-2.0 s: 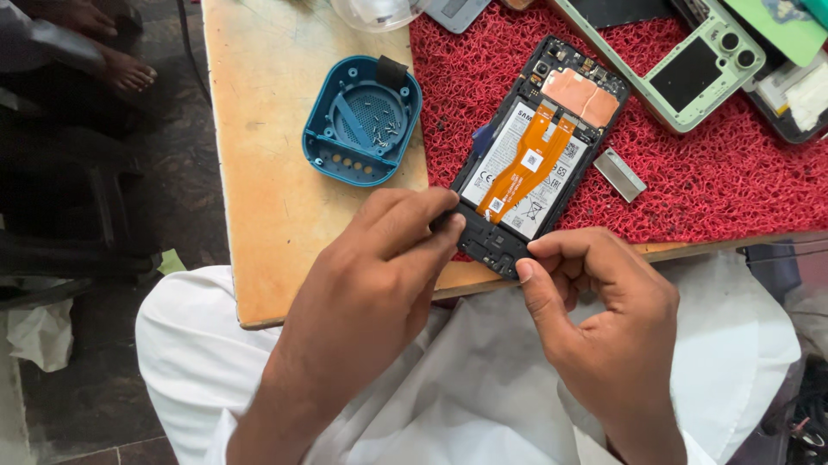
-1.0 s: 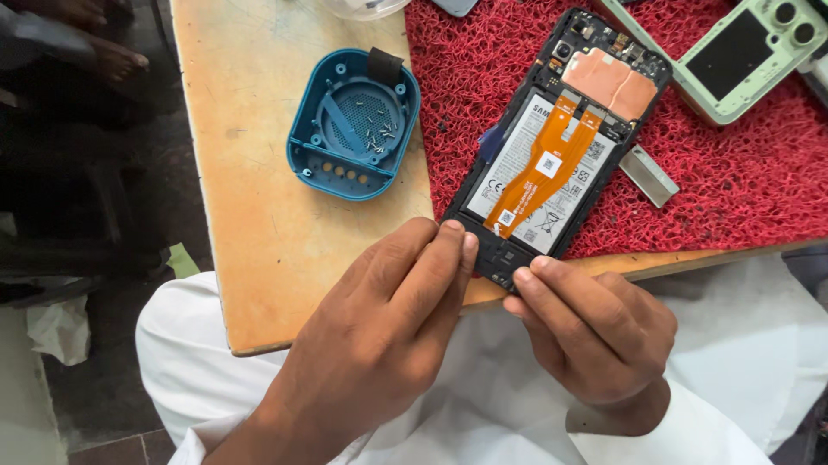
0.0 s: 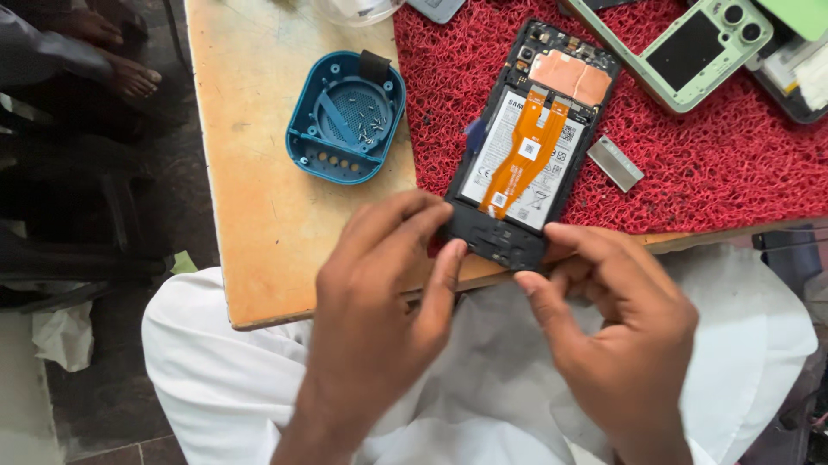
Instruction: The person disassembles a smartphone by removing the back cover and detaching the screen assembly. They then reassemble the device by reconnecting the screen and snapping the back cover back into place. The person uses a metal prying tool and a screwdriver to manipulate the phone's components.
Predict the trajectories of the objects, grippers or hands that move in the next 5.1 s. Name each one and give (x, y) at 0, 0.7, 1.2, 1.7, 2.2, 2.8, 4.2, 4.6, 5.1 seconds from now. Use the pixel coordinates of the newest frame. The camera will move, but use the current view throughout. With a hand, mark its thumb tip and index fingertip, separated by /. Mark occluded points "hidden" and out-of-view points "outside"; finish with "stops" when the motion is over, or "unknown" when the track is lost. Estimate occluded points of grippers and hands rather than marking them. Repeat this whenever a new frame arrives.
black smartphone with exposed battery and orange flex cable: (532, 145) (556, 123) (552, 130) (551, 126) (549, 137) (560, 135) (554, 132) (554, 133) (550, 125)
black plastic speaker cover: (495, 239) (563, 221) (559, 229) (557, 231) (546, 244) (564, 239) (564, 240) (564, 236) (559, 230)
left hand: (457, 249)/(443, 211) (509, 275)/(517, 228) (502, 284)/(519, 240) (508, 293)/(517, 254) (504, 301)/(509, 266) (526, 269)/(520, 243) (519, 263)/(508, 248) (519, 281)/(525, 246) (516, 280)/(524, 241)
right hand: (530, 275)/(556, 228) (607, 243)/(621, 208) (596, 247)/(613, 215) (589, 247)/(598, 220) (598, 282)/(562, 245) (609, 281)/(632, 218) (619, 251)/(630, 229) (616, 240)/(630, 217) (617, 255)/(619, 224)

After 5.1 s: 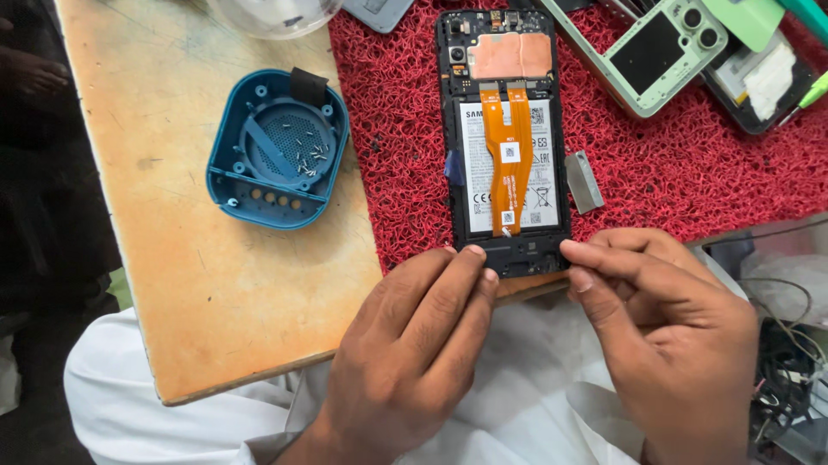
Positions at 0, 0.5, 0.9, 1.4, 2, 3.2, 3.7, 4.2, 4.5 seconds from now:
black smartphone with exposed battery and orange flex cable: (505, 143) (510, 151) (504, 153) (499, 154) (514, 136) (535, 197) (538, 207) (499, 174) (539, 201)
black plastic speaker cover: (520, 256) (518, 262) (510, 264) (515, 253) (499, 241) (519, 235) stops
light green phone back frame: (621, 36) (621, 36) (621, 36) (621, 36) (621, 36) (621, 36) outside outside hidden
flat metal prying blade: (583, 182) (583, 182) (583, 182) (583, 182) (583, 182) (638, 132) hidden hidden hidden
left hand: (477, 315)/(483, 274) (480, 328)/(493, 275) (476, 325)/(489, 269) (441, 331)/(456, 284) (437, 318)/(449, 267) (518, 333)/(509, 274) (522, 338)/(514, 274) (544, 323)/(504, 250) (578, 332)/(451, 212)
right hand: (580, 277)/(581, 245) (574, 288)/(569, 257) (556, 309)/(532, 261) (541, 316)/(496, 262) (523, 321)/(481, 257) (651, 159)/(666, 155) (611, 105)/outside (688, 88)/outside (807, 180)/outside

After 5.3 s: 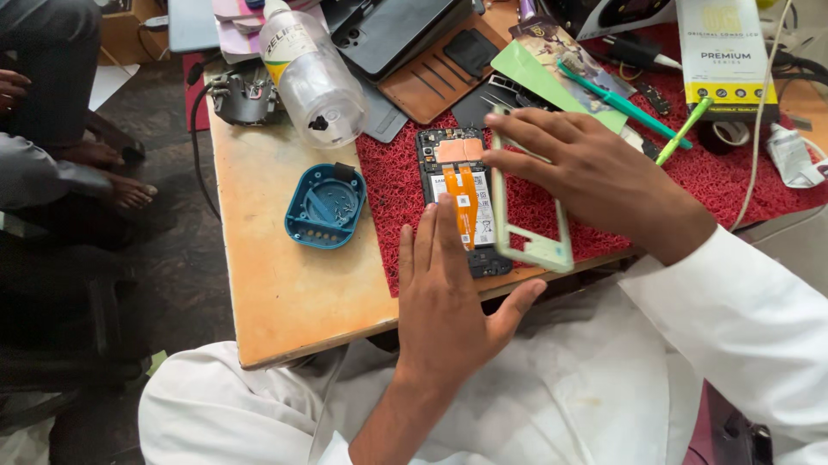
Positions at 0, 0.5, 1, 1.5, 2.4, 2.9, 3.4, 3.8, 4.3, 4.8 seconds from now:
black smartphone with exposed battery and orange flex cable: (462, 194) (462, 194) (462, 194) (447, 200) (470, 211) (469, 196) (460, 222) (444, 261) (491, 273) (486, 267)
light green phone back frame: (530, 200) (466, 202) (452, 203) (446, 200) (471, 213) (471, 199) (468, 223) (450, 257) (494, 289) (487, 282)
left hand: (534, 288)/(444, 203) (495, 276)/(432, 197) (458, 279)/(435, 244) (460, 277)/(432, 240) (445, 133)/(421, 119) (444, 107)/(442, 93) (385, 146)/(419, 114) (336, 208)/(358, 175) (431, 279)/(433, 251) (435, 296)/(430, 258)
right hand: (537, 175)/(487, 148) (474, 193)/(416, 175) (475, 193)/(410, 180) (509, 222)/(510, 212) (504, 266)/(496, 229) (508, 268)/(498, 247) (520, 290)/(518, 274) (526, 306)/(532, 279) (566, 259)/(567, 236) (554, 269)/(555, 245)

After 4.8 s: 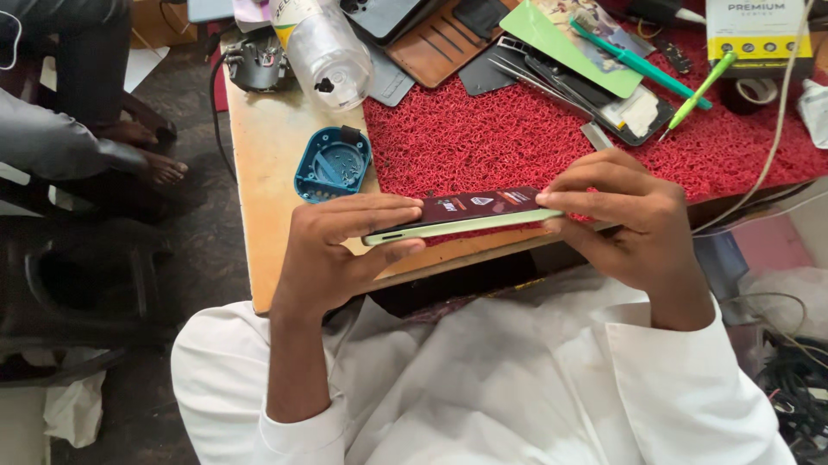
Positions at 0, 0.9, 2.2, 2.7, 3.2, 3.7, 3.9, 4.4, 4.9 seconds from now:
black smartphone with exposed battery and orange flex cable: (463, 212) (468, 167) (529, 229) (546, 196) (559, 202) (546, 204) (538, 203) (544, 194) (544, 198)
light green phone back frame: (463, 226) (462, 150) (515, 247) (546, 201) (561, 209) (548, 217) (539, 215) (548, 198) (547, 208)
left hand: (421, 247)/(416, 209) (390, 194)/(364, 135) (505, 271)/(497, 231) (506, 236)/(497, 143) (470, 218)/(483, 185) (494, 233)/(500, 202) (493, 232)/(499, 201) (483, 211)/(487, 184) (474, 222)/(478, 192)
right hand: (541, 223)/(541, 197) (525, 169)/(525, 144) (548, 249)/(567, 213) (646, 208)/(644, 168) (649, 222)/(657, 192) (619, 215)/(628, 189) (604, 213)/(613, 188) (626, 210)/(629, 173) (641, 216)/(650, 183)

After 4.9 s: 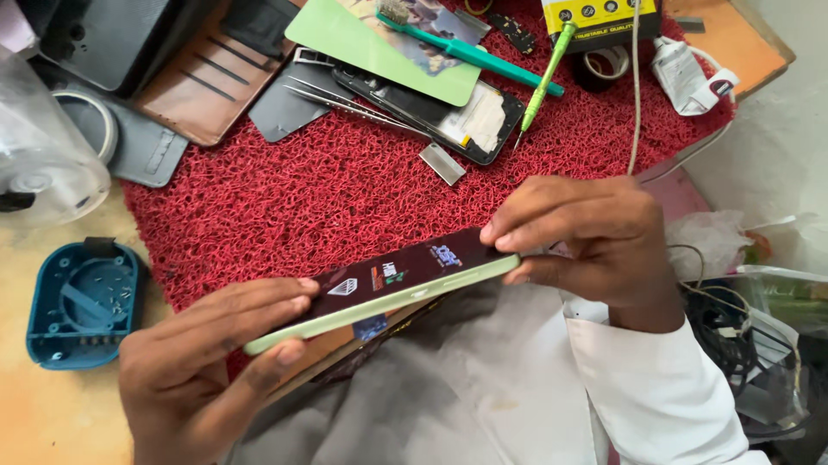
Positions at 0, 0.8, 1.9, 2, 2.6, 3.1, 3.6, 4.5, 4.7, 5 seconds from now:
black smartphone with exposed battery and orange flex cable: (388, 278) (396, 289) (376, 241) (388, 270) (338, 327) (341, 325) (339, 328) (356, 359) (367, 331) (413, 330)
light green phone back frame: (388, 304) (400, 323) (405, 222) (411, 260) (399, 375) (409, 387) (403, 396) (375, 350) (380, 325) (418, 309)
left hand: (299, 342)/(295, 299) (304, 354)/(297, 306) (209, 444)/(168, 416) outside/(181, 458) outside outside outside outside outside outside
right hand: (508, 284)/(509, 242) (506, 294)/(515, 262) (351, 335)/(332, 295) (362, 384)/(342, 339) outside outside outside outside/(383, 409) (401, 370)/(369, 365) (428, 392)/(404, 364)

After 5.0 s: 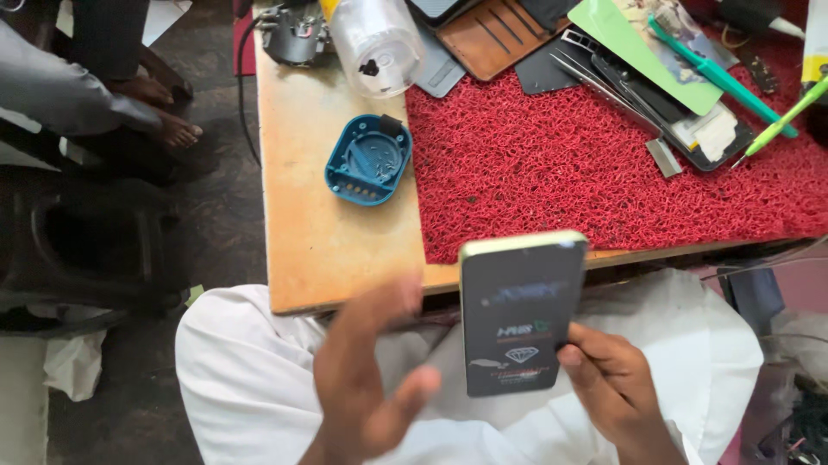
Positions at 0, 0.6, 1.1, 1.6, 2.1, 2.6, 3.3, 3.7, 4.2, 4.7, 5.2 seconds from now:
black smartphone with exposed battery and orange flex cable: (519, 316) (524, 342) (538, 316) (544, 194) (558, 201) (558, 209) (558, 209) (558, 209) (558, 209) (551, 211) (551, 211)
light green phone back frame: (520, 304) (501, 293) (515, 285) (538, 195) (559, 208) (569, 217) (569, 217) (569, 217) (569, 217) (559, 219) (559, 220)
lime green screwdriver: (787, 119) (787, 119) (787, 119) (787, 119) (793, 148) (592, 87) (380, 86) (392, 83) (542, 92) (511, 128) (510, 129)
tiny screw: hidden hidden hidden hidden hidden hidden hidden (371, 155) (490, 166) (468, 199) (469, 200)
left hand: (451, 380)/(433, 307) (523, 351)/(529, 306) (592, 379)/(602, 314) (462, 223)/(486, 178) (465, 232)/(470, 178) (398, 217)/(351, 166) (371, 216)/(306, 152) (373, 218)/(310, 156) (434, 228)/(398, 181) (480, 255)/(442, 206) (481, 254)/(442, 204)
right hand: (568, 350)/(544, 322) (629, 360)/(603, 290) (607, 365)/(591, 303) (614, 227)/(598, 168) (782, 116)/(791, 127) (577, 94)/(592, 35) (411, 106)/(395, 39) (412, 101)/(408, 32) (559, 98)/(581, 58) (520, 129)/(551, 77) (517, 135)/(547, 81)

